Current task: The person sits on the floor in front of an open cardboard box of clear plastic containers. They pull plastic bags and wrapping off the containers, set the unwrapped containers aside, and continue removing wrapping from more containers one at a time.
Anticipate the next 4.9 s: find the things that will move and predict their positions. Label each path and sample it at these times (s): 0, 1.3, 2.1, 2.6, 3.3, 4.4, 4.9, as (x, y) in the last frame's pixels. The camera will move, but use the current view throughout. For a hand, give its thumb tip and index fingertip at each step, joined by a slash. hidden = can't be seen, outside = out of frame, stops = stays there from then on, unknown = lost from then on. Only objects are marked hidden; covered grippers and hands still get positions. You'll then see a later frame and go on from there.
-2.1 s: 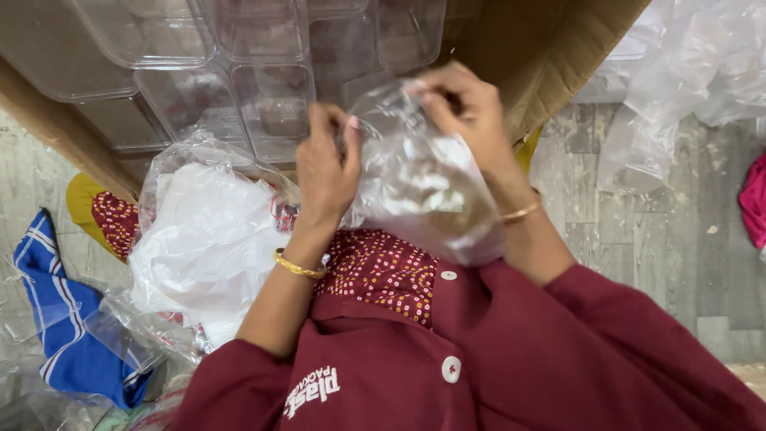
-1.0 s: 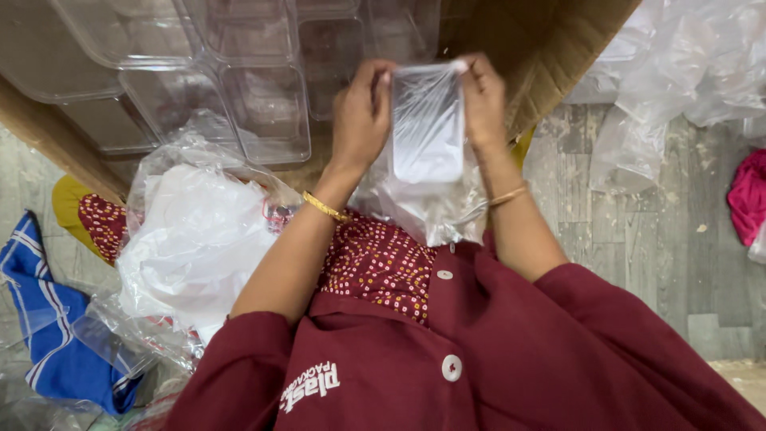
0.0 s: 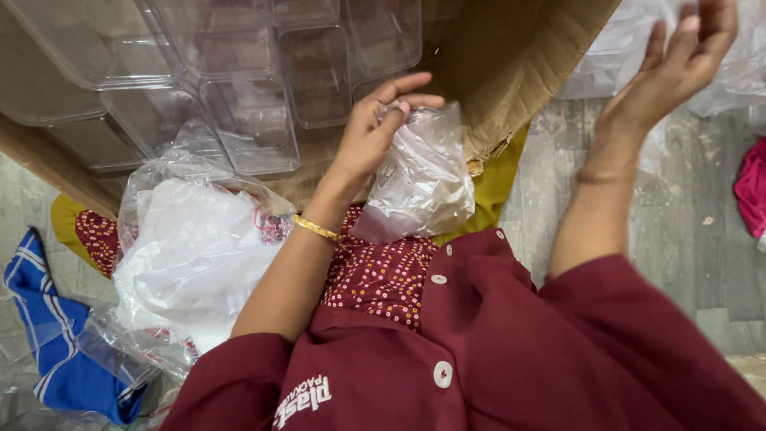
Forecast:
clear plastic bag: (419, 174) (410, 103) (421, 140) (662, 78) hidden hidden hidden
clear plastic container: (385, 34) (400, 14) (430, 142) (665, 78) hidden hidden hidden
clear plastic bag: hidden hidden (391, 225) (396, 156) (407, 154) (401, 137) (419, 139)
clear plastic container: hidden hidden hidden hidden hidden (390, 82) (404, 102)
left hand: (410, 104)/(426, 73) outside (393, 34)/(401, 30) (418, 84)/(417, 45) (400, 75)/(412, 48) (366, 96)/(359, 64) (376, 88)/(386, 71)
right hand: (690, 24)/(694, 12) outside (479, 52)/(439, 73) (750, 117)/(724, 83) (420, 118)/(426, 83) (437, 103)/(420, 75) (438, 98)/(435, 71)

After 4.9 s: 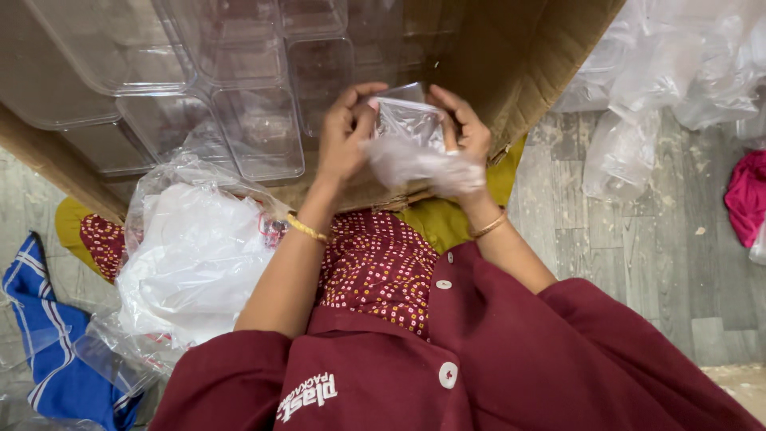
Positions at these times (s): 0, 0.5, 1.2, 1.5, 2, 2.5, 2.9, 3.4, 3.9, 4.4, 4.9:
clear plastic bag: (419, 150) (452, 72) (441, 87) (393, 193) (686, 83) hidden hidden hidden hidden hidden hidden
clear plastic container: (405, 114) (413, 92) (423, 94) (403, 211) (685, 95) hidden hidden hidden hidden hidden hidden
stack of clear plastic containers: hidden hidden hidden hidden (252, 62) (252, 62) (252, 62) (252, 62) (273, 51) (394, 62) (353, 67)
left hand: (377, 99)/(387, 84) (355, 75)/(351, 48) (340, 80)/(340, 82) (359, 64)/(359, 70) (383, 135)/(392, 135) (393, 142)/(402, 137) (100, 103)/(68, 66) (176, 109)/(134, 82) (232, 93)/(179, 59) (365, 123)/(332, 82) (342, 149)/(322, 126)
right hand: (438, 110)/(434, 85) (416, 58)/(415, 42) (422, 75)/(405, 66) (423, 99)/(384, 113) outside/(750, 89) outside (379, 130)/(389, 95) (315, 138)/(338, 51) (326, 124)/(367, 22) (430, 97)/(461, 46) (402, 97)/(426, 40)

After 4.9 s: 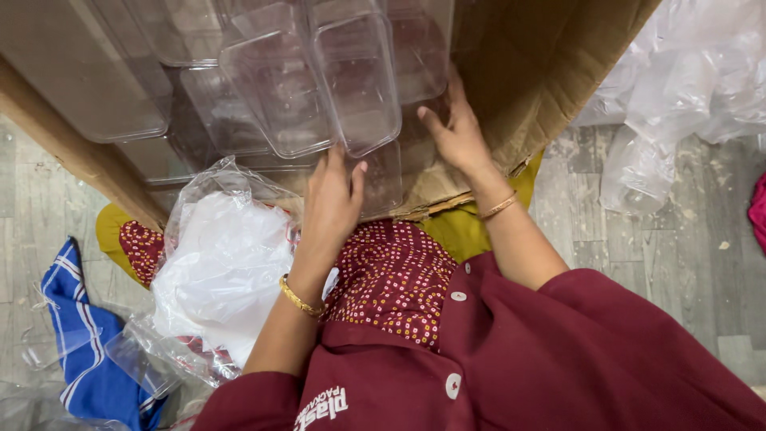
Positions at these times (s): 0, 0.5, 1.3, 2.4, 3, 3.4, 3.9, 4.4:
stack of clear plastic containers: (377, 84) (386, 113) hidden hidden hidden hidden hidden hidden
clear lidded plastic container: hidden hidden (480, 213) (455, 242) (491, 60) (428, 54) (419, 66) (419, 66)
clear rectangular plastic container: hidden hidden hidden (408, 128) (408, 128) (408, 128) (401, 137) (424, 164)
clear plastic lid: hidden hidden hidden hidden (431, 171) (431, 171) (451, 171) (511, 121)
left hand: (362, 161)/(343, 139) (372, 180)/(353, 140) (420, 187)/(419, 162) (445, 214)/(454, 166) (378, 151)/(376, 124) (395, 161)/(392, 122) (403, 177)/(408, 116) (429, 206)/(410, 112)
right hand: (421, 112)/(445, 57) (446, 135)/(468, 90) (494, 178)/(470, 143) (474, 191)/(434, 158) (487, 49)/outside (433, 53)/outside (470, 159)/(466, 149) (529, 126)/(531, 105)

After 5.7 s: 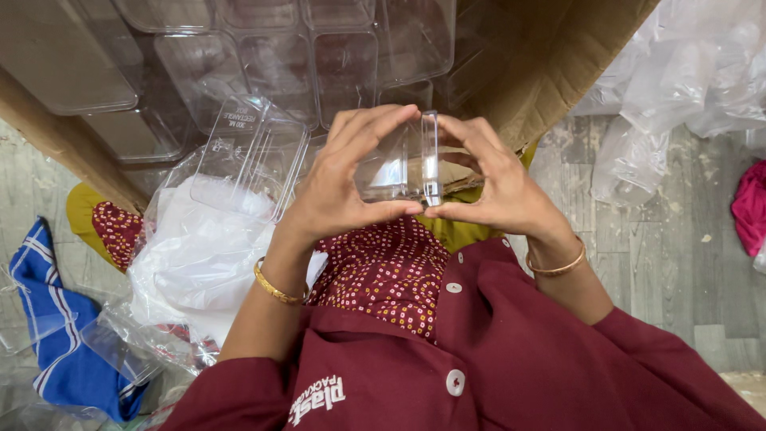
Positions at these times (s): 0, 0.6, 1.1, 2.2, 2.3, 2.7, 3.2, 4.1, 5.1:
clear rectangular plastic container: (389, 162) (396, 167) (398, 169) (403, 176) (405, 177) (407, 173) (408, 176) (413, 175) (388, 157)
clear plastic lid: (431, 158) (431, 165) (430, 165) (432, 171) (435, 172) (435, 168) (434, 171) (438, 165) (397, 113)
left hand: (420, 214)/(409, 109) (426, 218)/(417, 112) (429, 220)/(426, 113) (429, 232)/(426, 115) (430, 231)/(427, 115) (433, 224)/(430, 114) (435, 227)/(431, 115) (442, 222)/(437, 106) (330, 93)/(348, 80)
right hand: (429, 215)/(433, 117) (430, 223)/(433, 120) (432, 221)/(438, 120) (438, 231)/(439, 129) (442, 230)/(447, 127) (439, 224)/(446, 127) (441, 228)/(447, 128) (442, 222)/(449, 121) (409, 202)/(446, 115)

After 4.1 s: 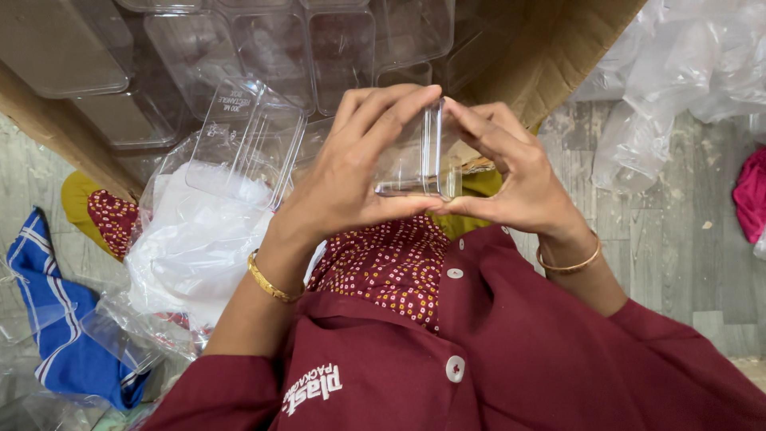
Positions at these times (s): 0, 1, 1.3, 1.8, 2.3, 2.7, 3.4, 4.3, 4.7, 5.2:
clear rectangular plastic container: (407, 152) (377, 132) (384, 129) (446, 102) (425, 136) stops
clear plastic lid: (436, 150) (394, 98) (409, 101) (451, 83) (429, 121) (410, 127) hidden hidden hidden hidden
clear container with printed lettering: (247, 141) (247, 141) (247, 141) (247, 141) (247, 141) (264, 147) (297, 154) (280, 126) stops
bunch of whitish plastic bags: hidden hidden hidden hidden (268, 260) (268, 260) (268, 260) (268, 260) (273, 257) (233, 214)
left hand: (441, 209)/(435, 88) (326, 77)/(344, 63) (341, 74)/(359, 61) (382, 165)/(351, 94) (361, 128)/(320, 64) (255, 104)/(225, 56) (288, 107)/(260, 93) (230, 295)/(244, 225) (231, 279)/(255, 232) (172, 248)/(185, 211)
right hand: (441, 209)/(448, 105) (407, 190)/(445, 99) (404, 190)/(444, 100) (460, 157)/(486, 106) (429, 149)/(433, 131) (461, 91)/(457, 80) (457, 78)/(453, 75) (472, 74)/(473, 72) (471, 71)/(469, 68) (464, 67)/(465, 70)

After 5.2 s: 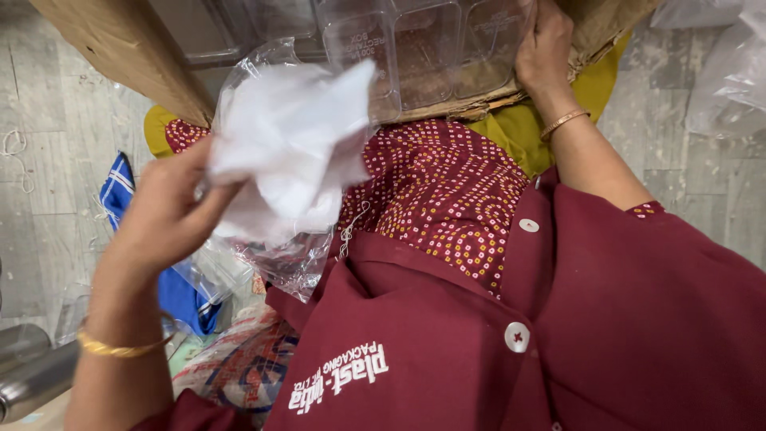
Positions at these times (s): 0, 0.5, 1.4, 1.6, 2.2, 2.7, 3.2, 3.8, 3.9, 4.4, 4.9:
clear rectangular plastic container: (493, 42) (493, 42) (493, 42) (493, 42) (493, 42) (493, 42) (493, 42) (489, 15) (508, 25) (470, 45) (600, 63)
bunch of whitish plastic bags: (293, 144) (308, 188) (312, 171) (308, 178) (339, 141) (364, 149) (374, 159) (361, 131) (364, 128) (346, 125) (412, 123)
clear plastic bag: hidden hidden hidden hidden hidden (379, 91) (466, 81) (490, 64) (500, 66) (484, 84) (586, 75)
left hand: (236, 186)/(246, 151) (270, 146)/(294, 123) (283, 114)/(261, 105) (296, 101)/(282, 80) (335, 48)/(312, 56) (359, 52)/(366, 68) (398, 42)/(380, 64) (450, 35)/outside (468, 25)/outside (407, 18)/outside (431, 12)/(430, 14)

